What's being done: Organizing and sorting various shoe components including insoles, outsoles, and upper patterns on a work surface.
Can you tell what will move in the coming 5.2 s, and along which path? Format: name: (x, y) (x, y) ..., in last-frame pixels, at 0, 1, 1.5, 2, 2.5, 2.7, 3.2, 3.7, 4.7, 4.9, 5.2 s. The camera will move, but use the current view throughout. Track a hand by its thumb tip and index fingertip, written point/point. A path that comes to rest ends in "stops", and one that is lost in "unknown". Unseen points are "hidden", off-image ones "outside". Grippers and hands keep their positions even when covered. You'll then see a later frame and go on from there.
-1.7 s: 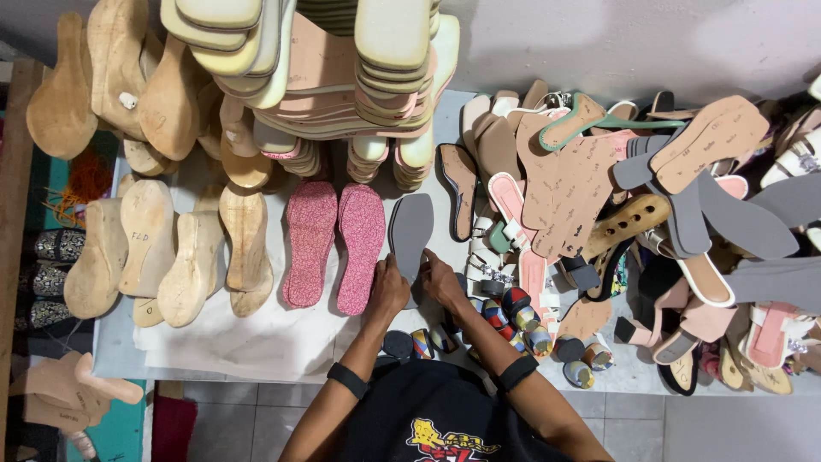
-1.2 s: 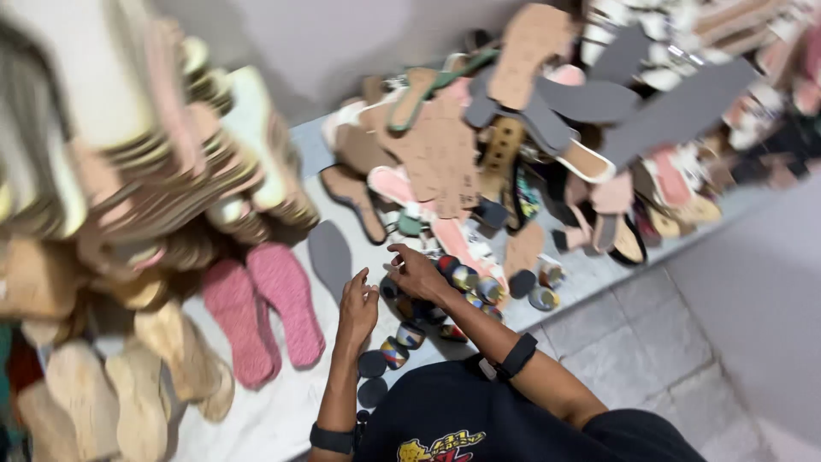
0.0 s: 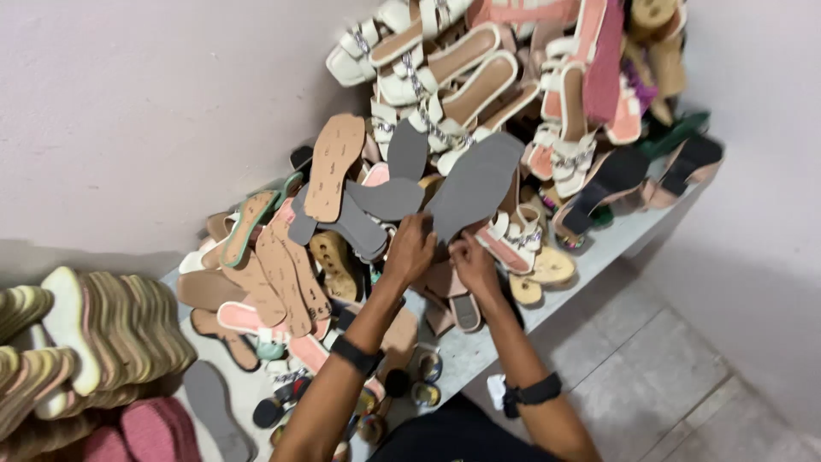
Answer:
bunch of gray insoles: (471, 187) (422, 280) (382, 344) (387, 342) (389, 329) (386, 331) (381, 327) (299, 349) (212, 418) (219, 412) (227, 405)
left hand: (432, 235)/(425, 213) (408, 307)/(395, 287) (375, 366)/(354, 339) (370, 370)/(370, 341) (384, 355)/(360, 328) (383, 352)/(366, 329) (384, 352)/(367, 335) (334, 367)/(331, 352) (232, 440)/(214, 432) (241, 439)/(223, 429) (251, 434)/(232, 420)
right hand: (452, 246)/(461, 234) (428, 307)/(428, 294) (400, 353)/(399, 337) (402, 352)/(388, 332) (396, 351)/(392, 337) (393, 353)/(390, 338) (392, 351)/(398, 338) (330, 415)/(332, 353) (248, 441)/(247, 426) (261, 432)/(256, 418) (265, 426)/(262, 412)

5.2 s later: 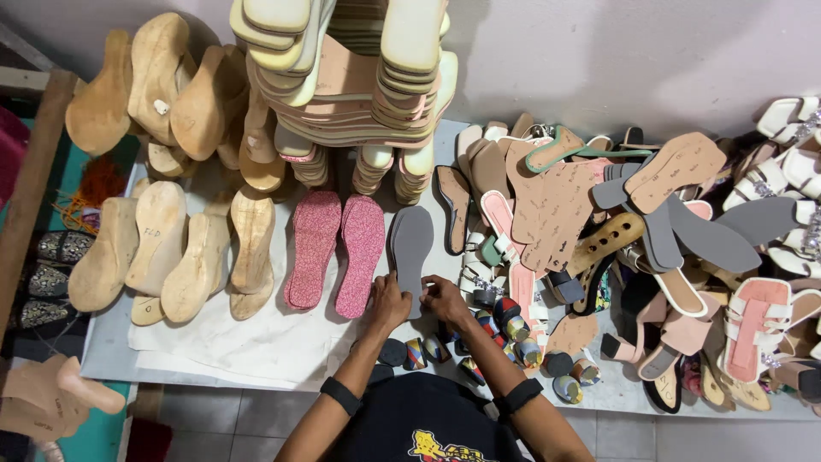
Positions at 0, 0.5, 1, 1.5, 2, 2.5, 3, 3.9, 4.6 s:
bunch of gray and tan insoles: (661, 236) (661, 236) (661, 236) (661, 236) (661, 236) (661, 236) (661, 236) (656, 226) (661, 263)
left hand: (407, 294)/(393, 270) (401, 274)/(382, 250) (401, 268)/(383, 243) (399, 277)/(393, 264) (408, 286)/(393, 267) (483, 297)/(478, 284) (574, 300)/(565, 285) (617, 260)/(605, 253) (634, 267)/(635, 269)
right hand: (422, 299)/(422, 284) (429, 269)/(437, 250) (422, 270)/(435, 250) (419, 284)/(418, 258) (420, 282)/(432, 256) (498, 304)/(507, 282) (596, 311)/(603, 293) (646, 254)/(663, 242) (667, 309)/(681, 304)

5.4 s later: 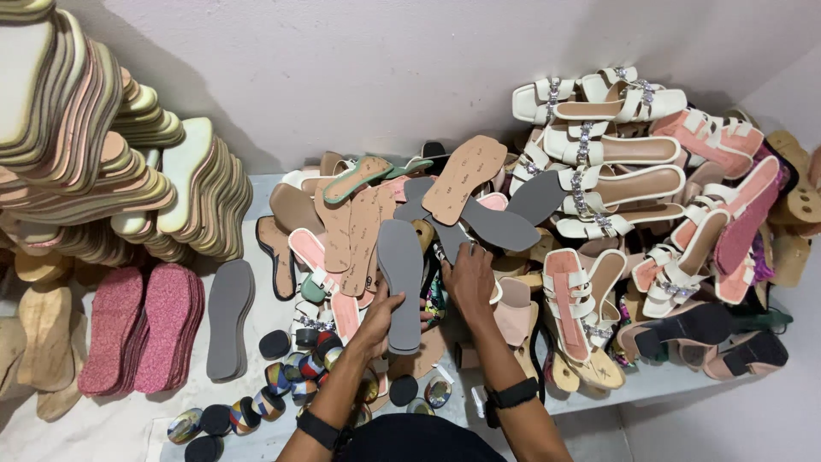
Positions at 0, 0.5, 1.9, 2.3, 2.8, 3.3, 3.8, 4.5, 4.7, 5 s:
bunch of gray and tan insoles: (402, 284) (399, 278) (384, 287) (352, 291) (270, 292) (246, 311) (253, 291) (246, 286) (245, 286) (254, 288)
left hand: (402, 293)/(400, 272) (409, 286)/(404, 273) (398, 313)/(394, 284) (352, 324)/(337, 284) (286, 324)/(247, 299) (246, 325)/(247, 313) (245, 306)/(242, 298) (250, 285)/(233, 271) (249, 288)/(231, 270) (257, 308)/(235, 292)
right hand: (444, 263)/(463, 251) (446, 256)/(467, 239) (397, 344)/(417, 318) (358, 328)/(366, 292) (297, 357)/(296, 314) (251, 347)/(262, 320) (261, 329)/(272, 302) (259, 291)/(271, 267) (255, 292)/(274, 265) (266, 315)/(285, 286)

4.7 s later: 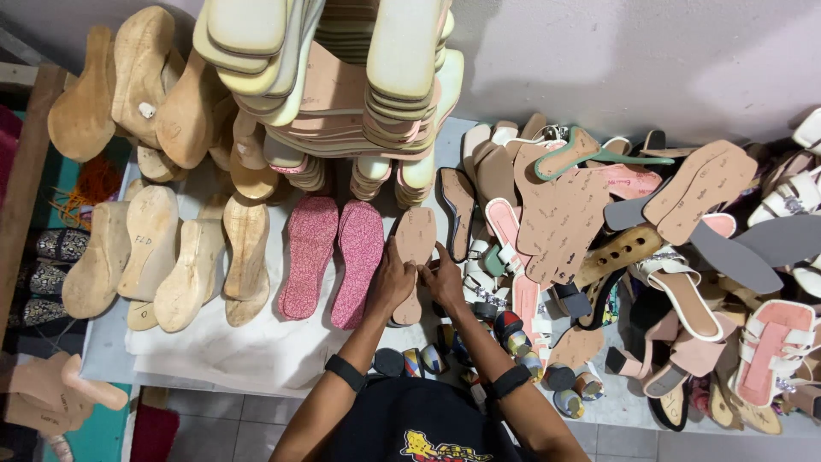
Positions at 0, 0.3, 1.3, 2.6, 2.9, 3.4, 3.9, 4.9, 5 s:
bunch of printed tan insoles with gray backs: (567, 223) (567, 223) (567, 223) (573, 241) (587, 253) (558, 254) (541, 253) (525, 275) (521, 276)
printed tan insole: hidden hidden hidden hidden (593, 227) (584, 229) (560, 246) hidden hidden
left hand: (412, 262)/(389, 237) (408, 282)/(382, 258) (428, 312)/(410, 289) (521, 287)/(513, 279) (564, 290)/(530, 260) (536, 295)/(521, 268) (528, 284)/(510, 260) (506, 288)/(497, 268) (504, 287)/(495, 268)
right hand: (418, 268)/(435, 241) (418, 291)/(435, 262) (441, 315)/(450, 284) (535, 292)/(537, 278) (546, 320)/(549, 301) (572, 274)/(573, 268) (557, 291)/(563, 270) (525, 271)/(525, 258) (518, 265)/(523, 256)

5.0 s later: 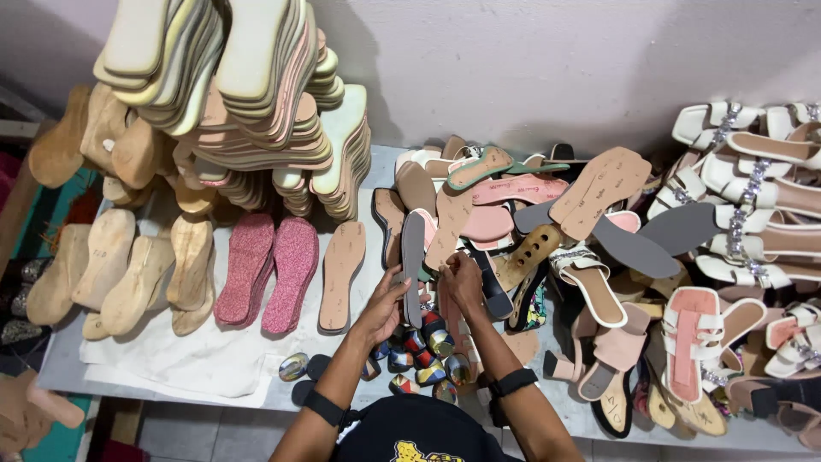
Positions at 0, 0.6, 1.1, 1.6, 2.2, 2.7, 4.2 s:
bunch of printed tan insoles with gray backs: (412, 266) (409, 265) (407, 264) (384, 287) (357, 282) (340, 266) (342, 269)
printed tan insole: (449, 226) (435, 254) hidden hidden hidden hidden hidden
left hand: (408, 281)/(408, 266) (410, 279)/(407, 263) (396, 289)/(394, 267) (375, 331)/(374, 285) (347, 309)/(347, 281) (344, 302)/(317, 266) (383, 314)/(374, 287)
right hand: (442, 267)/(449, 259) (446, 302)/(451, 281) (398, 331)/(408, 303) (390, 290)/(400, 291) (371, 292)/(386, 272) (349, 282)/(367, 261) (394, 300)/(408, 285)

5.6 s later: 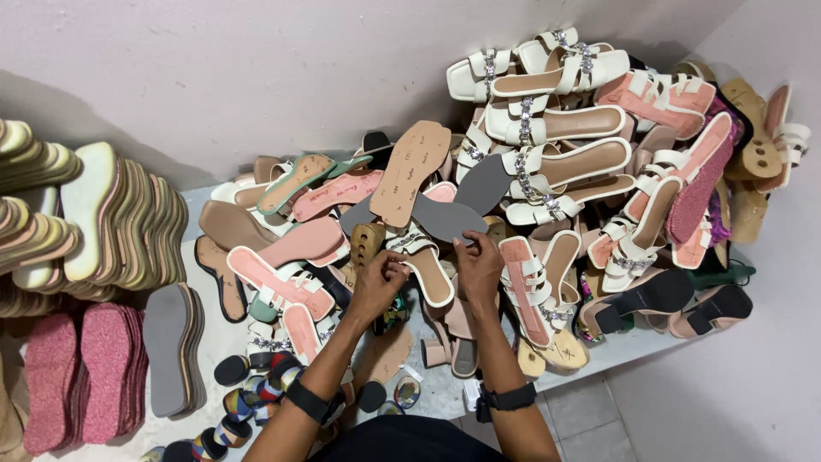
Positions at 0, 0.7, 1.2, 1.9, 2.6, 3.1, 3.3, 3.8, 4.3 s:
single gray insole: (448, 219) (389, 275) (339, 292) (316, 283) (300, 288) (298, 264) (304, 259) (316, 251) (312, 253)
printed tan insole: (410, 172) (410, 172) (405, 172) (382, 201) hidden hidden hidden hidden hidden
printed tan insole: hidden hidden hidden (266, 219) (266, 219) (266, 219) (266, 219) (316, 126) hidden
left hand: (405, 272)/(403, 262) (382, 286)/(375, 272) (335, 312)/(336, 296) (324, 293)/(321, 277) (322, 290)/(315, 272) (317, 273)/(299, 258) (322, 270)/(302, 251) (332, 268)/(309, 247) (325, 264)/(314, 248)
right hand: (457, 242)/(465, 234) (434, 251)/(439, 236) (384, 229)/(387, 220) (392, 259)/(397, 237) (316, 352)/(318, 328) (327, 299)/(339, 280) (375, 241)/(383, 236) (382, 217)/(406, 207) (360, 269)/(359, 248)

